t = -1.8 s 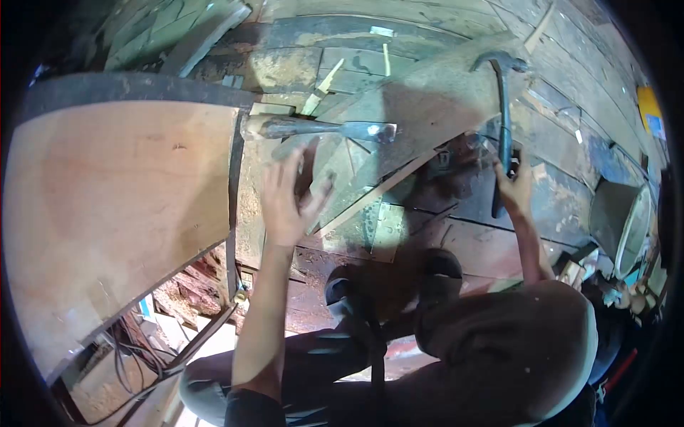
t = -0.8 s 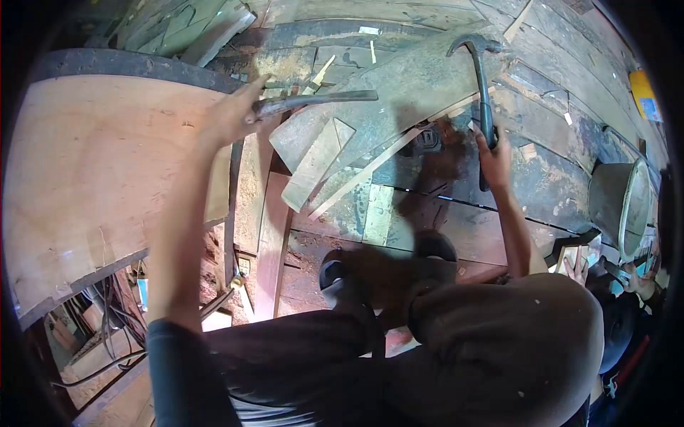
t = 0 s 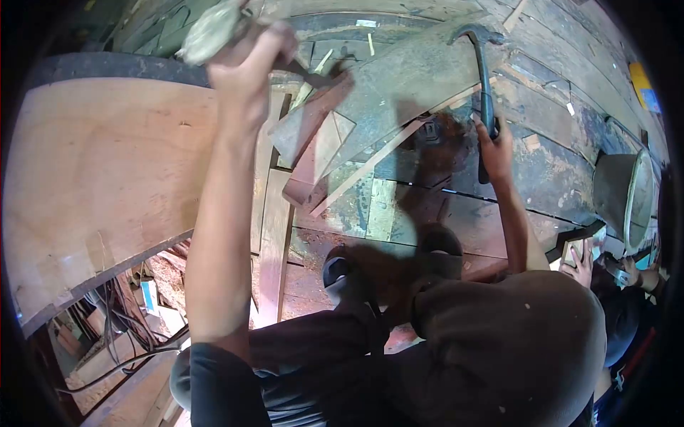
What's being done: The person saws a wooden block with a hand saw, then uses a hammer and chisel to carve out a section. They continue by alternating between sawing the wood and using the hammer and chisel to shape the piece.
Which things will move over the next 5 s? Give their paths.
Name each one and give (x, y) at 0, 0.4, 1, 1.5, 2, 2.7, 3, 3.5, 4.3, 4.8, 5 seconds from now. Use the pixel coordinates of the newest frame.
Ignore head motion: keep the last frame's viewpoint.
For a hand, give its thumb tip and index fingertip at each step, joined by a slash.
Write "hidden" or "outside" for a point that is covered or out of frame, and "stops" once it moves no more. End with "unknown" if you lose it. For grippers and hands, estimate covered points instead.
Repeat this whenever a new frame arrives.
black claw hammer: (486, 98) (486, 99) (486, 99) (512, 97) hidden hidden hidden hidden (457, 37) (577, 55) outside
wide chisel with thick wooden handle: (267, 56) (268, 82) (279, 85) (284, 86) (294, 67) (242, 83) (268, 88) (290, 71) (311, 46) (319, 41) (323, 57)
left hand: (281, 19)/outside (285, 66)/(296, 16) (298, 78)/(313, 24) (315, 81)/(319, 44) (313, 76)/(312, 45) (263, 81)/(261, 74) (288, 96)/(289, 69) (304, 86)/(311, 64) (318, 67)/(329, 35) (331, 67)/(336, 36) (342, 78)/(337, 42)
right hand: (477, 120)/(482, 116) (476, 117)/(481, 115) (475, 118)/(480, 120) (505, 130)/(500, 126) unknown

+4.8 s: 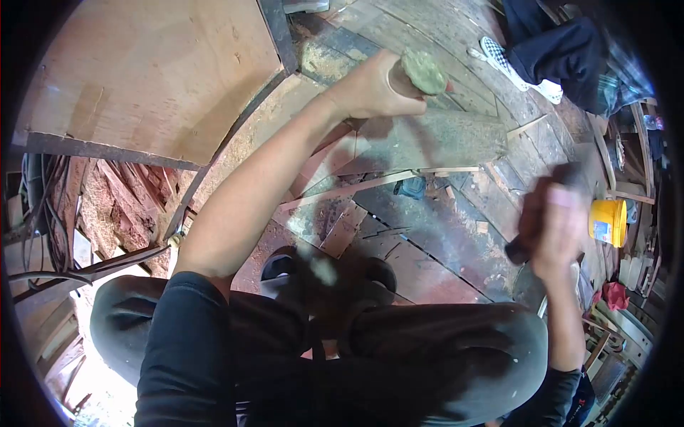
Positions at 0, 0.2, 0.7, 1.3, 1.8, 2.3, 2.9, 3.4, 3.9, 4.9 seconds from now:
black claw hammer: (564, 181) (551, 124) (516, 142) (451, 179) (444, 178) stops
wide chisel with thick wooden handle: (410, 81) (407, 93) (348, 66) (343, 54) (406, 62) (412, 65) (360, 87) (358, 91) (378, 94) (378, 97)
left hand: (416, 107)/(431, 90) (421, 119)/(429, 93) (373, 75)/(393, 58) (368, 49)/(385, 36) (434, 66)/(442, 62) (437, 67)/(440, 40) (385, 84)/(357, 35) (382, 73)/(364, 40) (405, 81)/(392, 44) (407, 85)/(391, 48)
right hand: (555, 194)/(543, 187) (541, 165)/(529, 171) (499, 171)/(497, 173) (446, 197)/(451, 195) (438, 195)/(443, 195) (435, 195)/(442, 198) (435, 194)/(444, 193) stops

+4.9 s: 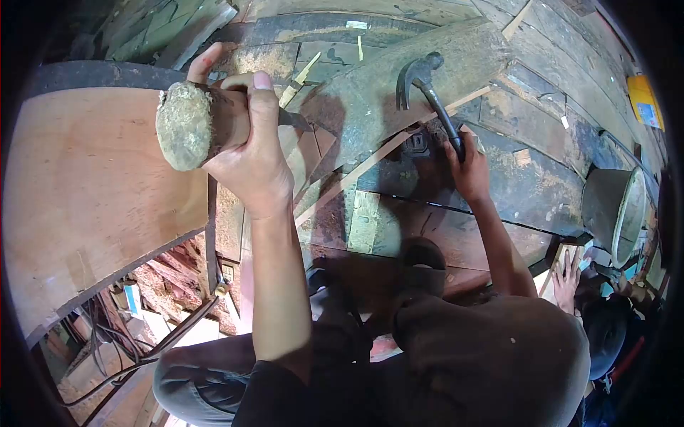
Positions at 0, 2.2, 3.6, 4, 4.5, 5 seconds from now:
black claw hammer: (447, 123) (336, 115) (446, 113) (423, 117) (410, 113) (419, 117)
wide chisel with thick wooden handle: (240, 120) (247, 97) (244, 195) (191, 189) (217, 189) (228, 167)
left hand: (264, 75)/(215, 52) (276, 75)/(219, 49) (238, 193)/(209, 179) (173, 180)/(149, 183) (196, 191)/(170, 170) (230, 136)/(204, 113)
right hand: (445, 144)/(459, 134) (477, 205)/(506, 261) (448, 126)/(446, 146) (425, 138)/(441, 130) (416, 142)/(423, 123) (429, 130)/(440, 109)

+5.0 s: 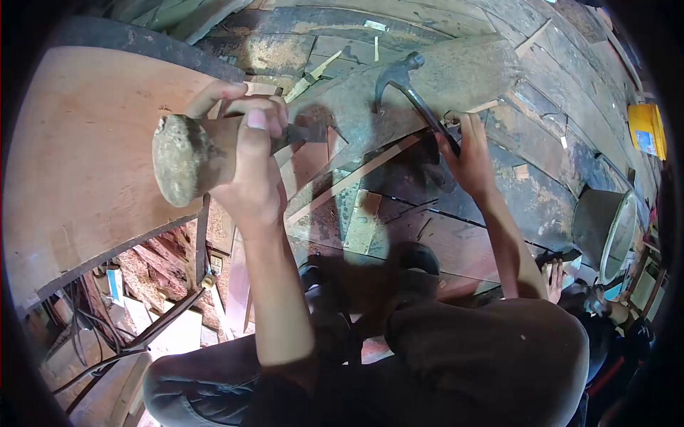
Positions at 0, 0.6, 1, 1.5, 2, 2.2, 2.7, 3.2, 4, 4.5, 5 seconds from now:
black claw hammer: (433, 122) (435, 125) (436, 127) hidden (527, 118) (437, 124) (445, 108) (434, 109) stops
wide chisel with thick wooden handle: (251, 144) (264, 126) (262, 147) (281, 126) (263, 130) (263, 129) (244, 192) (208, 181) (180, 201) (189, 193) (210, 176)
small pale wooden block: (311, 161) (311, 161) (311, 161) (311, 161) (311, 161) (311, 161) (311, 161) (311, 161) (293, 165) stops
left hand: (259, 111)/(232, 83) (287, 93)/(269, 60) (292, 119)/(258, 80) (319, 122)/(301, 81) (306, 115)/(289, 83) (305, 116)/(290, 96) (271, 178)/(239, 137) (199, 181)/(175, 154) (166, 205)/(143, 194) (180, 198)/(157, 181) (218, 158)/(190, 147)
right hand: (440, 136)/(453, 117) (437, 147)/(451, 135) (439, 153)/(448, 141) unknown

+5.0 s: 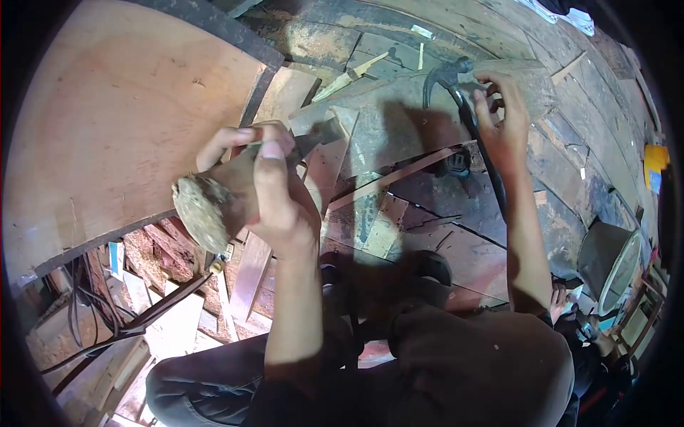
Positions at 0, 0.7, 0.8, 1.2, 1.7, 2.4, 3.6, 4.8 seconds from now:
black claw hammer: (472, 126) (478, 131) (478, 134) (492, 126) (559, 122) hidden (476, 112) (499, 128)
wide chisel with thick wooden handle: (265, 165) (259, 136) (263, 149) (263, 131) (235, 140) (254, 100) (250, 167) (454, 176)
small pale wooden block: (330, 157) (330, 157) (330, 157) (330, 157) (330, 157) (330, 157) (330, 157) (336, 143)
left hand: (277, 147)/(246, 129) (256, 103)/(229, 85) (259, 119)/(227, 100) (275, 99)/(244, 82) (259, 106)/(231, 96) (282, 75)/(263, 64) (234, 148)/(207, 133) (418, 184)/(380, 107)
right hand: (479, 93)/(480, 77) (476, 151)/(495, 143) (478, 151)/(495, 143) (484, 147)/(488, 137) (561, 188)/(504, 164) unknown

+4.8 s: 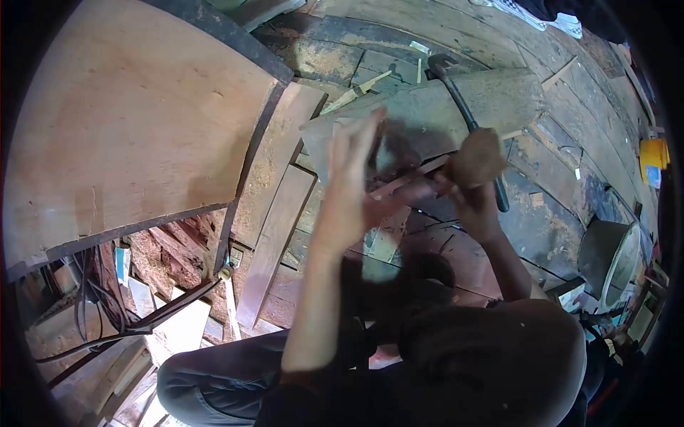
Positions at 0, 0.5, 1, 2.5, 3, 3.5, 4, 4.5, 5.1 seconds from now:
wide chisel with thick wooden handle: (451, 176) (481, 93) (453, 91) (438, 82) (425, 78) (438, 82) (412, 86) (418, 68) (413, 70)
small pale wooden block: (344, 149) (372, 154) (372, 152) (371, 155) (374, 157) (374, 156) (374, 158) (374, 155) (379, 158)
left hand: (418, 181)/(384, 114) (389, 163)/(361, 114) (390, 158)/(358, 117) (389, 168)/(352, 117) (389, 170)/(353, 116) (390, 171)/(354, 117) (389, 171)/(353, 118) (390, 170)/(352, 115) (389, 175)/(358, 115)
right hand: (445, 183)/(449, 167) (467, 57)/(471, 85) (436, 63)/(441, 76) (430, 51)/(437, 68) (406, 52)/(419, 73) (419, 48)/(427, 79) (380, 68)/(384, 74) (397, 42)/(411, 64) (394, 40)/(413, 57)

